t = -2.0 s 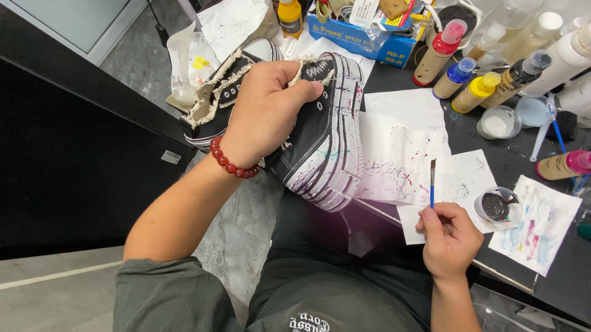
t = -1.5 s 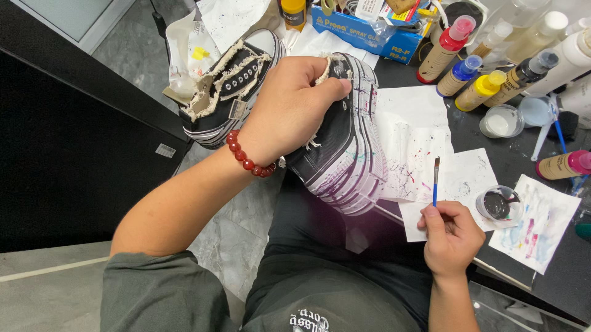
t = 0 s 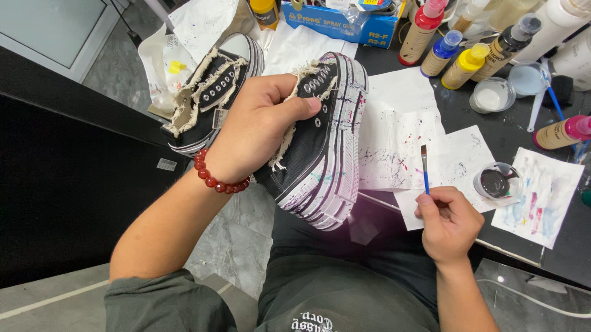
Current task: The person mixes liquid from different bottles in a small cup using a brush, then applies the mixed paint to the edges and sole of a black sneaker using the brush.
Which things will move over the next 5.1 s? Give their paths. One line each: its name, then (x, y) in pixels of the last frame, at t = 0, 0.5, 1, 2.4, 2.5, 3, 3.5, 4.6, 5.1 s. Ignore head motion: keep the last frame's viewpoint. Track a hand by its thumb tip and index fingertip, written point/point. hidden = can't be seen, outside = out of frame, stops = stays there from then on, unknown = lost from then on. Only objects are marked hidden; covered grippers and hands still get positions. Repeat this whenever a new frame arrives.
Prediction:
black sneaker with paint-splattered toe: (316, 140) (319, 122) (322, 95) (338, 119) stops
blue-handled paintbrush: (426, 179) (427, 179) (426, 179) (518, 251) (543, 251) outside outside stops
small plastic cup of black paint: (496, 183) (496, 183) (496, 183) (496, 183) (496, 183) (496, 183) (496, 183) (536, 199) (540, 150)
left hand: (315, 102)/(313, 118) (315, 103)/(308, 102) (320, 91)/(305, 75) (431, 219)/(438, 194) (435, 223)/(441, 202) (454, 228)/(443, 226) (475, 260)/(506, 255) (527, 219)/outside (528, 162)/outside
right hand: (424, 193)/(426, 195) (425, 194)/(427, 195) (427, 195)/(428, 197) (509, 266)/(529, 263) (525, 267)/(535, 264) outside (572, 241)/outside (557, 245)/outside (559, 245)/outside

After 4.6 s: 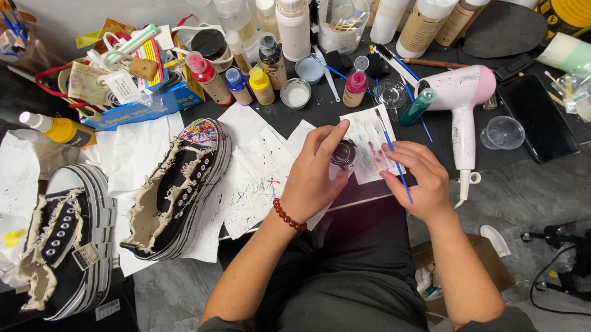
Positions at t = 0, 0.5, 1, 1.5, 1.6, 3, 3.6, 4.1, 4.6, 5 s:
blue-handled paintbrush: (394, 157) (393, 155) (391, 156) (386, 151) (390, 151) (357, 123) (308, 63) (331, 52) (301, 60) (293, 65)
small plastic cup of black paint: (343, 153) (330, 110) (321, 102) stops
left hand: (346, 171)/(345, 121) (331, 124)/(334, 75) (330, 128)/(320, 69) (305, 212)/(314, 196) (295, 215)/(295, 205) (315, 252)/(315, 235) (288, 248)/(287, 242) (273, 240)/(268, 233) (280, 223)/(275, 211) (283, 221)/(278, 210)
right hand: (381, 171)/(388, 152) (381, 171)/(386, 151) (378, 174)/(385, 152) (391, 160)/(389, 149) (389, 160)/(388, 152) (368, 133)/(370, 132) (301, 40)/(311, 53) (337, 28)/(338, 46) (293, 40)/(303, 51) (285, 47)/(296, 59)

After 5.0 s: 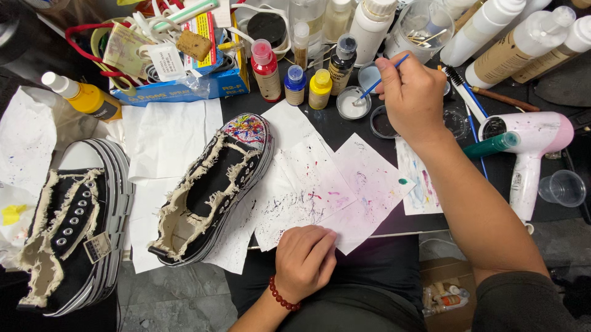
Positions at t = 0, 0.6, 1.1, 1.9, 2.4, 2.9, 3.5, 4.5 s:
black sneaker with paint-splattered toe: (212, 191) (212, 191) (212, 191) (212, 191) (214, 184) (214, 174) (198, 169) (186, 194)
blue-handled paintbrush: (380, 80) (378, 80) (375, 82) (368, 96) (406, 88) (414, 188) (383, 225) (294, 263)
left hand: (332, 243)/(332, 233) (333, 244)/(332, 231) (330, 244)/(329, 231) (324, 255)/(323, 245) (214, 230)/(190, 223) (216, 205)/(204, 203) (146, 197)/(148, 189) (309, 295)/(293, 275)
right hand: (380, 59)/(384, 74) (379, 56)/(381, 70) (384, 60)/(380, 74) (379, 84)/(376, 92) (463, 92)/(436, 96) (454, 200)/(437, 198) (400, 252)/(388, 229) (307, 280)/(305, 272)

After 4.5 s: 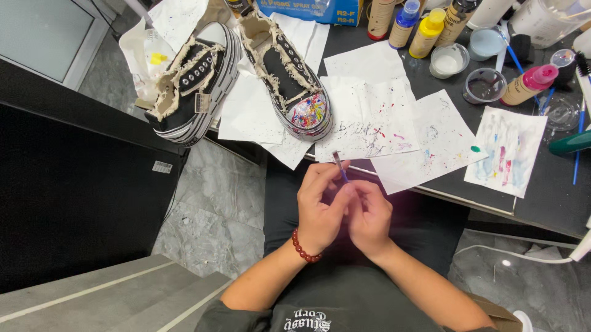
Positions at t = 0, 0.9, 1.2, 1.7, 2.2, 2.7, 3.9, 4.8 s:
blue-handled paintbrush: (344, 173) (344, 163) (347, 169) (337, 162) (343, 165) (357, 137) (344, 145) (340, 155)
left hand: (351, 189)/(345, 164) (360, 202)/(354, 179) (352, 194)/(343, 170) (354, 197)/(343, 176) (345, 182)/(337, 150) (366, 170)/(341, 124) (353, 189)/(338, 155) (345, 178)/(322, 134)
right hand: (348, 191)/(349, 186) (347, 187)/(348, 177) (352, 186)/(352, 179) (341, 184)/(340, 172) (345, 179)/(346, 174) (372, 152)/(368, 142) (353, 162)/(352, 150) (352, 168)/(352, 157)

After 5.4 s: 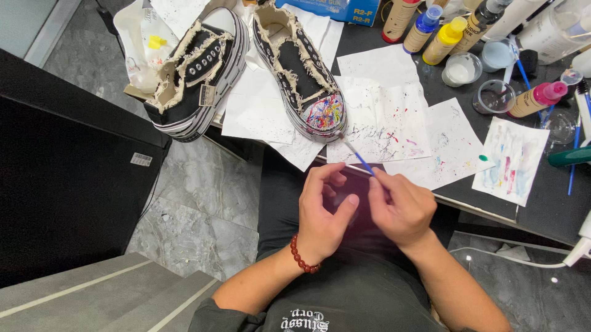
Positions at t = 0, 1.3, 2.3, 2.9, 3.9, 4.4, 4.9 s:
black sneaker with paint-splattered toe: (298, 74) (298, 74) (298, 74) (298, 74) (306, 71) (339, 76) (338, 81)
blue-handled paintbrush: (364, 163) (480, 59) (497, 61) (508, 62) (492, 111) (478, 136) (436, 189)
left hand: (354, 199)/(343, 169) (244, 45)/(237, 41) (267, 33)/(262, 39) (274, 49)/(260, 37) (275, 42)/outside (304, 55)/(295, 2) (313, 62)/(307, 20)
right hand: (375, 176)/(378, 169) (508, 68)/(501, 61) (524, 60)/(531, 63) (533, 67)/(541, 69) (507, 129)/(499, 134) (488, 156)/(473, 159) (445, 203)/(439, 199)

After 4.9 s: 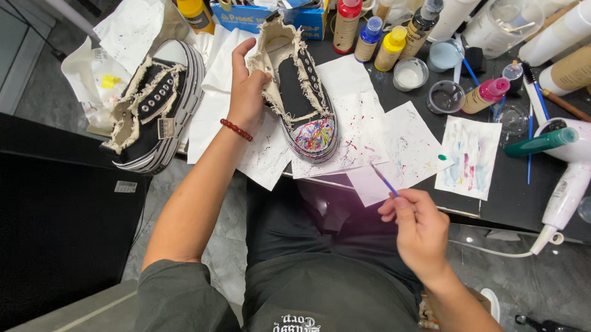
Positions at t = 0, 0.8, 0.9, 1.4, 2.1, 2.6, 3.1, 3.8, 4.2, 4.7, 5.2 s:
black sneaker with paint-splattered toe: (295, 90) (276, 93) (278, 93) (289, 92) (284, 92) stops
blue-handled paintbrush: (390, 186) (385, 164) (387, 157) (386, 127) (412, 133) (412, 133) (404, 133) (326, 182) (334, 184) (339, 193) (335, 195)
speckled white paper towel: (132, 31) (132, 31) (132, 31) (132, 31) (113, 9) (232, 129) (234, 126) (238, 143) stops
left hand: (267, 76)/(256, 38) (244, 85)/(229, 53) (246, 84)/(230, 53) (253, 81)/(236, 50) (153, 37)/(141, 22) (265, 163)/(256, 147) (258, 153)/(253, 137) (321, 201)/(312, 174) (335, 206)/(327, 175) (344, 212)/(334, 182) (345, 216)/(329, 186)
right hand: (398, 199)/(394, 195) (391, 179)/(386, 177) (393, 175)/(387, 173) (392, 143)/(384, 145) (409, 144)/(403, 146) (409, 147)/(403, 147) (405, 146)/(398, 147) (340, 192)/(340, 187) (343, 204)/(343, 192) (344, 208)/(348, 208) (337, 205)/(343, 209)

